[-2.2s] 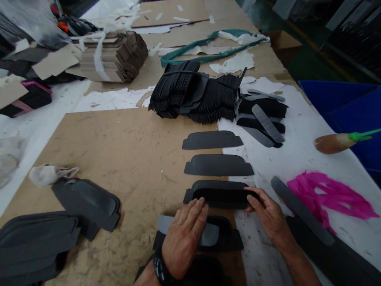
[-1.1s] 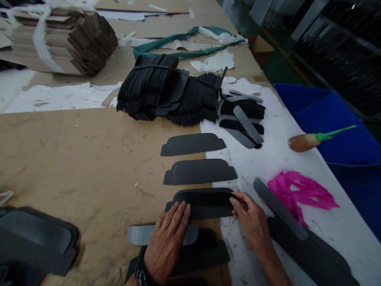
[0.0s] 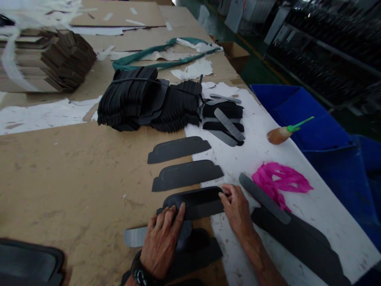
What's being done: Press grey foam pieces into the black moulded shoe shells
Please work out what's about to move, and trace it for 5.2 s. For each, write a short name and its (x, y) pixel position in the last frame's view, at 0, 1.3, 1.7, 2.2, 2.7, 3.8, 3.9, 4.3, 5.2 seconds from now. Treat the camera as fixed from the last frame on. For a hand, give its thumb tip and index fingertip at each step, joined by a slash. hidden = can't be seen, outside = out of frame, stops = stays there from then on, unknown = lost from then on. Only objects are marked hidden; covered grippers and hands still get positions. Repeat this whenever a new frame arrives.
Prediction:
black moulded shoe shell: (192, 204) (193, 203) (175, 217) (162, 222) stops
grey and black foam strip: (195, 197) (195, 197) (175, 210) (181, 212) stops
grey and black foam strip: (157, 234) (115, 262) (98, 285) (150, 258) (187, 221) (188, 174) (188, 174) (188, 173) (187, 169)
left hand: (165, 227)/(183, 206) (123, 256)/(140, 228) outside/(114, 253) (123, 237)/(150, 216) (178, 227)/(179, 235) (171, 198)/(178, 181) (170, 198)/(177, 181) (169, 199)/(178, 181) (170, 195)/(177, 178)
right hand: (222, 193)/(221, 188) (220, 201)/(220, 190) (203, 211)/(202, 201) (154, 285)/(161, 278) (198, 207)/(198, 204) (207, 166)/(210, 165) (206, 165)/(211, 164) (206, 166)/(210, 165) (207, 162)/(211, 160)

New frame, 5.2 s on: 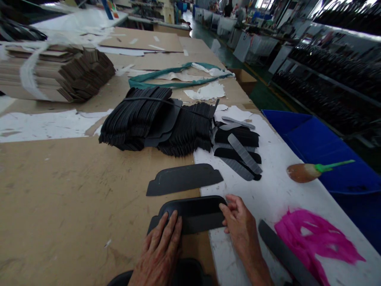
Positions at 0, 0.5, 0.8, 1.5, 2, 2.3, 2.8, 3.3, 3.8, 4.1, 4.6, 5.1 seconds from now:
right hand: (222, 202)/(225, 197) (221, 205)/(226, 198) (223, 205)/(225, 197) (209, 227)/(210, 207) (208, 232)/(212, 208) (208, 231)/(211, 208) (209, 230)/(211, 208) (209, 230)/(212, 208) (210, 231)/(212, 209) (215, 226)/(214, 211) (248, 210)/(244, 202) (200, 224)/(194, 217)

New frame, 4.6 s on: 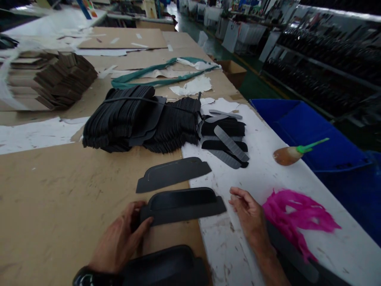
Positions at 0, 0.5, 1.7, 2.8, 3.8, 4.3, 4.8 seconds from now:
black moulded shoe shell: (183, 207) (186, 208) (195, 211) (186, 206) (181, 213) (181, 215) (182, 216)
grey and black foam strip: (183, 199) (191, 198) (204, 200) (188, 199) (184, 204) stops
left hand: (151, 216)/(145, 206) (171, 240)/(180, 223) (165, 243)/(171, 223) (161, 217)/(165, 203) (147, 215)/(141, 217) (145, 219)/(145, 214) unknown
right hand: (233, 196)/(231, 189) (186, 214)/(181, 208) (165, 208)/(159, 204) (211, 210)/(211, 194) (201, 209)/(199, 202) (197, 207)/(197, 201) (199, 206)/(199, 201)

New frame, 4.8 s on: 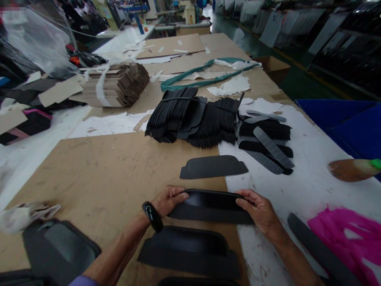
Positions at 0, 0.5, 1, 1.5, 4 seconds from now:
black moulded shoe shell: (210, 208) (194, 254) stops
grey and black foam strip: (211, 200) (198, 238) (195, 249) stops
long grey foam strip: (321, 253) (321, 253) (321, 253) (321, 253) (372, 258)
right hand: (237, 199)/(235, 195) (229, 235)/(225, 224) (241, 207)/(233, 199) (227, 189)/(220, 179) outside

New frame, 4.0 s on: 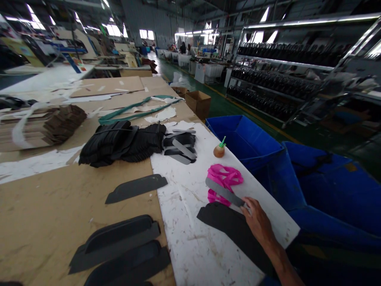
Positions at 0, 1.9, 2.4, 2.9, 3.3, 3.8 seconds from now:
black moulded shoe shell: (136, 188) (136, 188) (136, 188) (136, 188) (133, 192) (127, 206)
grey and black foam strip: (184, 149) (184, 155) (139, 207) (140, 201) (157, 190) (129, 209)
right hand: (242, 207)/(241, 199) (182, 167)/(186, 170) (156, 203)/(153, 196) (153, 193)/(159, 191) (162, 185)/(170, 182) (137, 193)/(143, 190)

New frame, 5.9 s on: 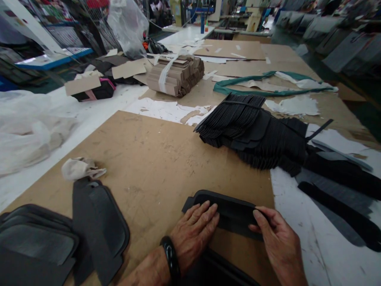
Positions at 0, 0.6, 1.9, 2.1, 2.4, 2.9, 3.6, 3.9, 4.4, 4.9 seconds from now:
grey and black foam strip: (227, 208) (227, 207) (227, 204) stops
left hand: (206, 232)/(220, 217) (204, 232)/(219, 216) (208, 230)/(215, 207) (206, 227)/(215, 207) stops
right hand: (255, 211)/(256, 210) (256, 210)/(256, 210) (258, 209)/(256, 204) (260, 213)/(259, 206) (261, 212)/(262, 204) (260, 211)/(261, 206) (260, 212)/(264, 206) (273, 212)/(271, 206) (265, 221)/(263, 220) (265, 219)/(263, 220)

